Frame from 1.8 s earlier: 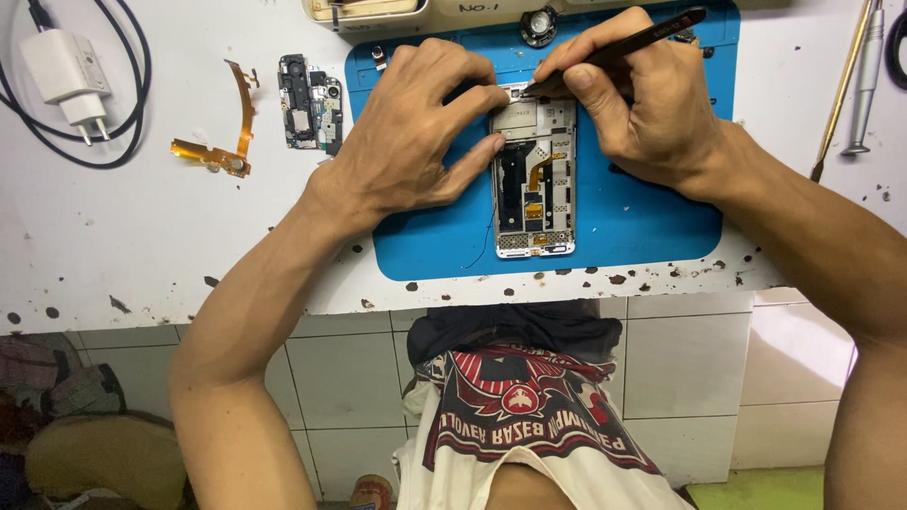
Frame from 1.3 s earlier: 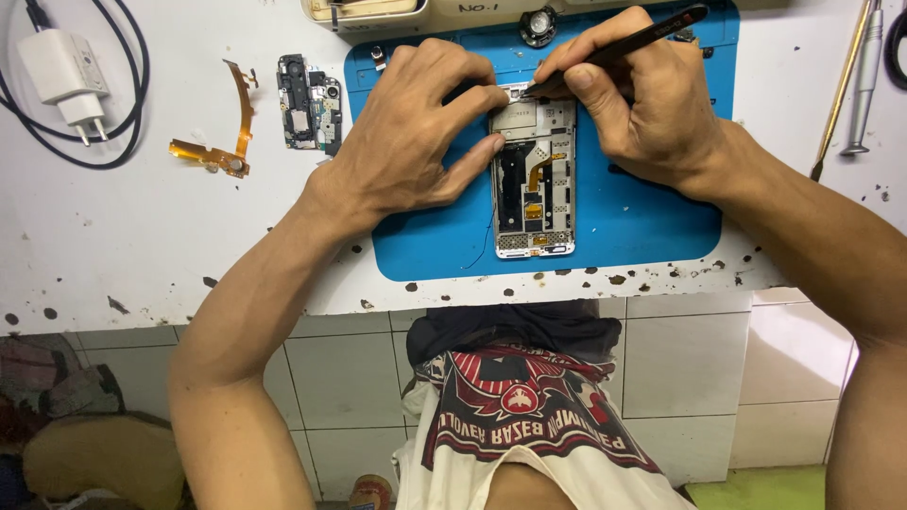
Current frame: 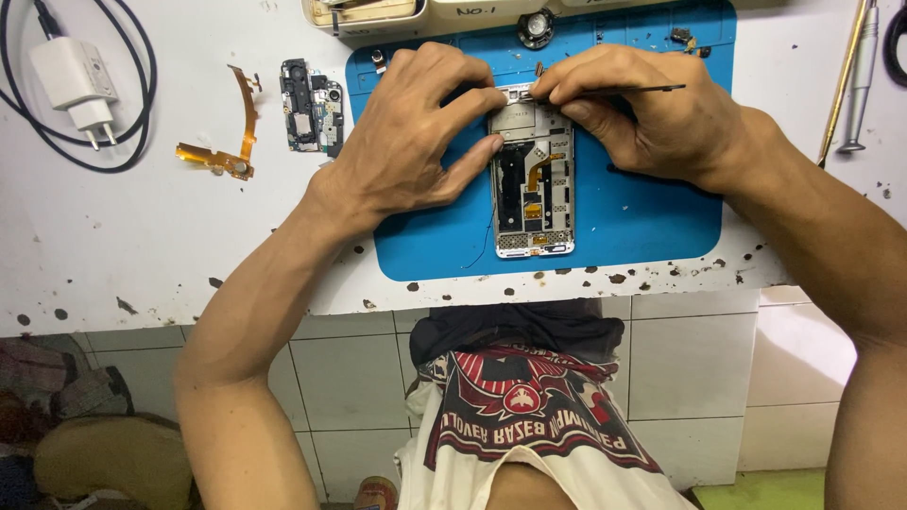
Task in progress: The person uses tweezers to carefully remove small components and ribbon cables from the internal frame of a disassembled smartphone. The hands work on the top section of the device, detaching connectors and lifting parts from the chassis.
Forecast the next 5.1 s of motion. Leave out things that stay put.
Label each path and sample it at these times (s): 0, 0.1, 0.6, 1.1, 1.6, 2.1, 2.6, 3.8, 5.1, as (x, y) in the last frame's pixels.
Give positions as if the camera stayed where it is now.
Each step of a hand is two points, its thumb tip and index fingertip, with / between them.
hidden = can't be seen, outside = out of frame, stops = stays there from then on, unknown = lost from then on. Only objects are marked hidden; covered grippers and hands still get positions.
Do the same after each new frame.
black tweezers: (609, 91) (607, 96) (602, 98) (604, 86) (589, 107) (607, 42) (598, 51) (608, 45) (605, 45)
right hand: (563, 110)/(557, 90) (559, 111)/(555, 96) (555, 111)/(551, 97) (560, 104)/(553, 84) (549, 109)/(543, 98) (565, 64)/(564, 50) (559, 75)/(562, 54) (568, 65)/(566, 47) (563, 67)/(555, 48)

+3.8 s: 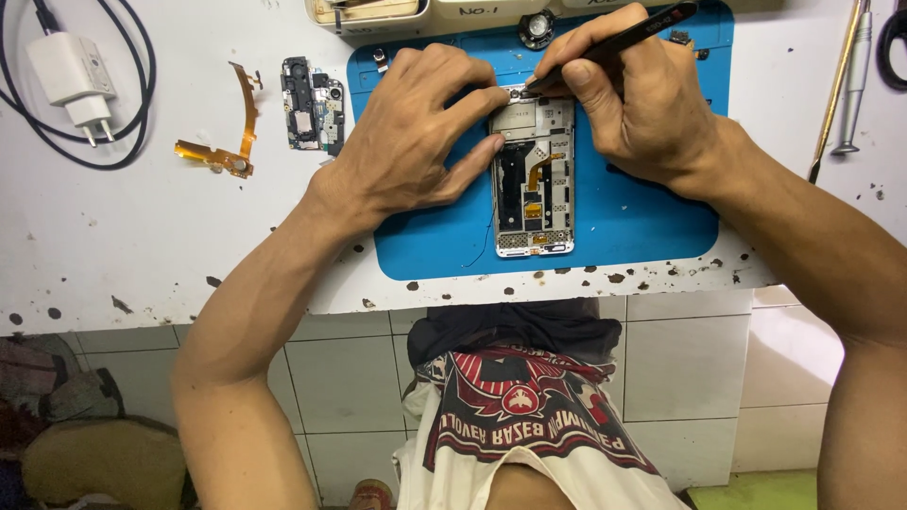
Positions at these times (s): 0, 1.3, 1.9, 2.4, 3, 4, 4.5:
black tweezers: (609, 47) (606, 46) (605, 45) (599, 39) (599, 42) (587, 39) (586, 40)
right hand: (570, 66)/(568, 48) (565, 67)/(556, 49) (565, 63)/(553, 52) (567, 51)/(563, 42) stops

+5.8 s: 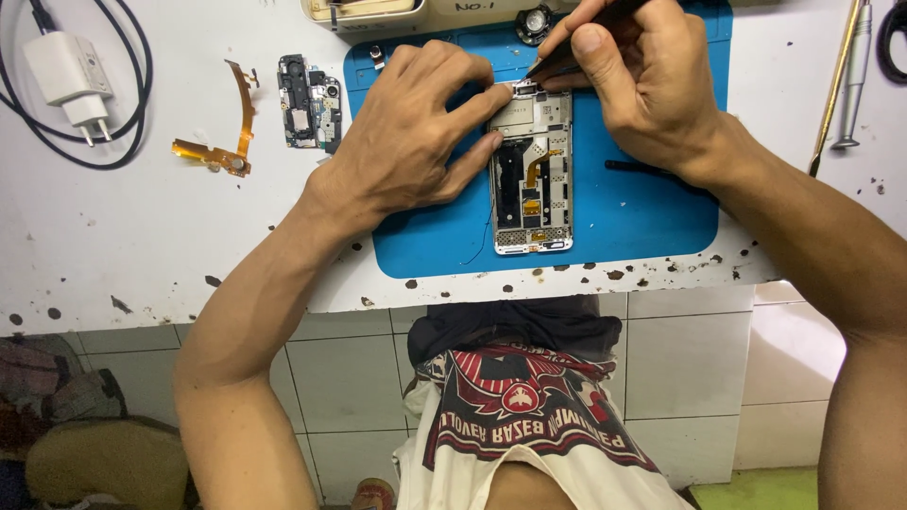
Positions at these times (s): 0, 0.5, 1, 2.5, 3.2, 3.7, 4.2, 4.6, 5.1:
black tweezers: (590, 30) (592, 35) (592, 30) (605, 38) (604, 38) (597, 26) (698, 84) (685, 123) (672, 145)
right hand: (574, 33)/(560, 32) (563, 48)/(558, 39) (568, 40)/(560, 33) (569, 51)/(562, 40) (564, 53)/(556, 46) (581, 33)/(568, 28) (627, 103)/(629, 77) (620, 124)/(618, 113) (613, 138)/(603, 129)

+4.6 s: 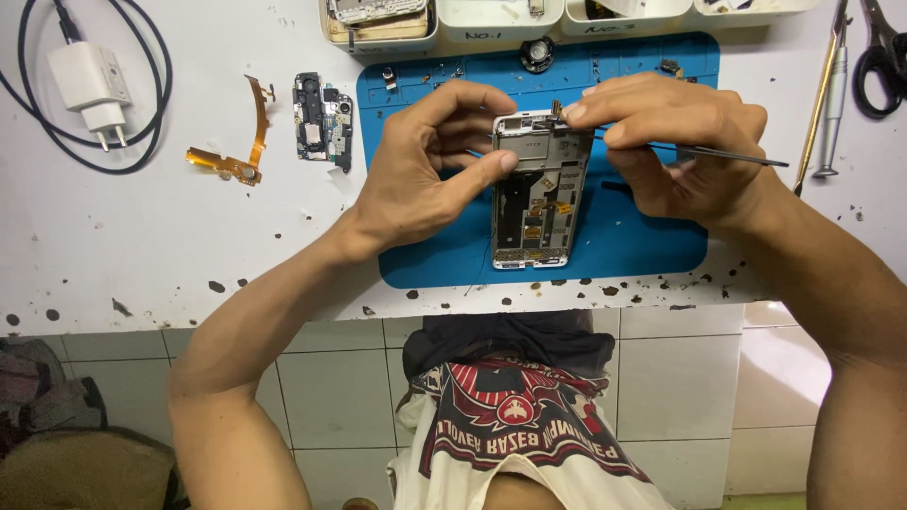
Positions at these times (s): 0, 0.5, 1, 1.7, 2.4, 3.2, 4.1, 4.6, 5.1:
disassembled white smartphone: (537, 190) (536, 188) (537, 181) (558, 177) (552, 162) (543, 149) (541, 141) stops
black tweezers: (677, 147) (666, 168) (666, 133) (635, 44) (614, 49) (670, 113) (665, 102) (672, 95) (613, 149)
left hand: (516, 160)/(511, 115) (513, 158)/(520, 109) (514, 158)/(514, 95) (536, 146)/(516, 87) (561, 108)/(516, 68) (510, 85)/(529, 68) (510, 98)/(524, 60) stops
right hand: (618, 146)/(616, 136) (611, 159)/(602, 151) (601, 134)/(601, 119) (625, 51)/(605, 43) (606, 54)/(587, 50) (628, 119)/(620, 95) (623, 108)/(617, 80) (628, 104)/(619, 76) (615, 124)/(583, 130)

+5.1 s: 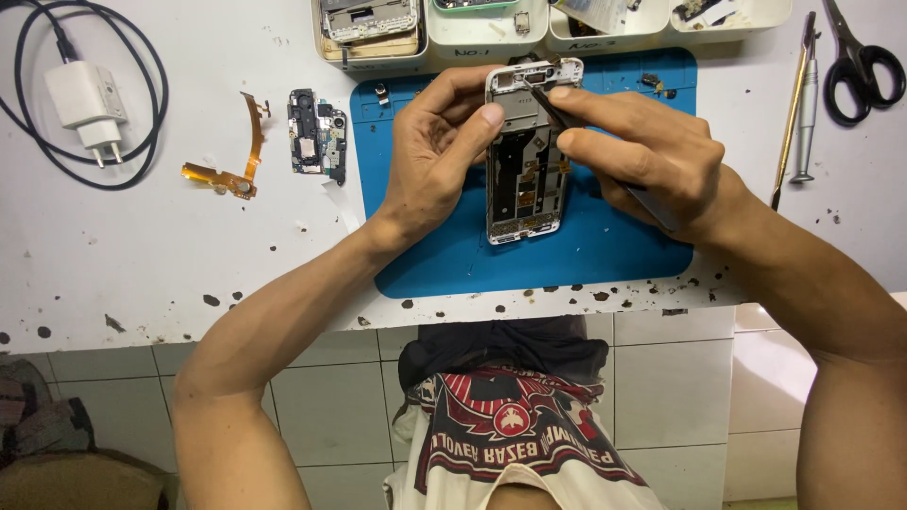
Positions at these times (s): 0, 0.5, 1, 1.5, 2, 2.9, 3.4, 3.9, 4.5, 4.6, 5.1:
disassembled white smartphone: (529, 153) (526, 154) (522, 159) (519, 166) (525, 168) (526, 174) stops
black tweezers: (598, 159) (592, 170) (580, 191) (599, 185) (614, 176) (620, 171) (627, 165) (616, 174) (597, 191) (603, 192) (611, 179)
left hand: (497, 112)/(508, 79) (498, 110)/(503, 85) (500, 107)/(499, 93) (498, 107)/(495, 104) (493, 117)/(499, 107) (508, 122)/(496, 111) (515, 143)/(501, 110) stops
right hand: (600, 135)/(569, 141) (587, 173)/(558, 150) (567, 176)/(551, 171) (575, 179)/(568, 164) (579, 169)/(575, 155) (582, 169)/(579, 151) (589, 164)/(587, 144) (574, 170)/(575, 153) (579, 174)/(557, 169) (581, 173)/(562, 167) (572, 171)/(573, 159)

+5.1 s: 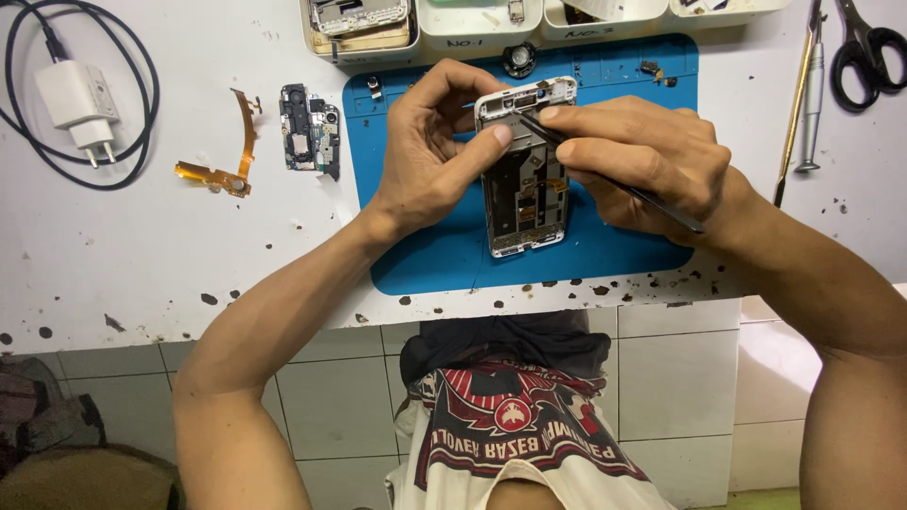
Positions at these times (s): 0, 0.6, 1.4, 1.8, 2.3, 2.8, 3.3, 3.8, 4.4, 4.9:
black tweezers: (608, 171) (604, 179) (587, 188) (589, 187) (587, 188) (624, 174) (610, 174) (607, 176) (615, 171) (613, 161)
left hand: (508, 129)/(497, 103) (507, 127)/(497, 101) (507, 127)/(497, 101) (507, 127)/(497, 101) (503, 110)/(499, 103) (499, 111)/(491, 108) (503, 117)/(499, 109) (502, 121)/(501, 112) (518, 133)/(505, 109) (518, 135)/(509, 111)
right hand: (568, 164)/(568, 151) (586, 157)/(568, 156) (563, 170)/(552, 163) (569, 181)/(555, 164) (565, 179)/(552, 165) (586, 171)/(585, 152) (571, 168)/(571, 151) (574, 168)/(566, 155) (568, 163)/(563, 144) (562, 148)/(560, 131)

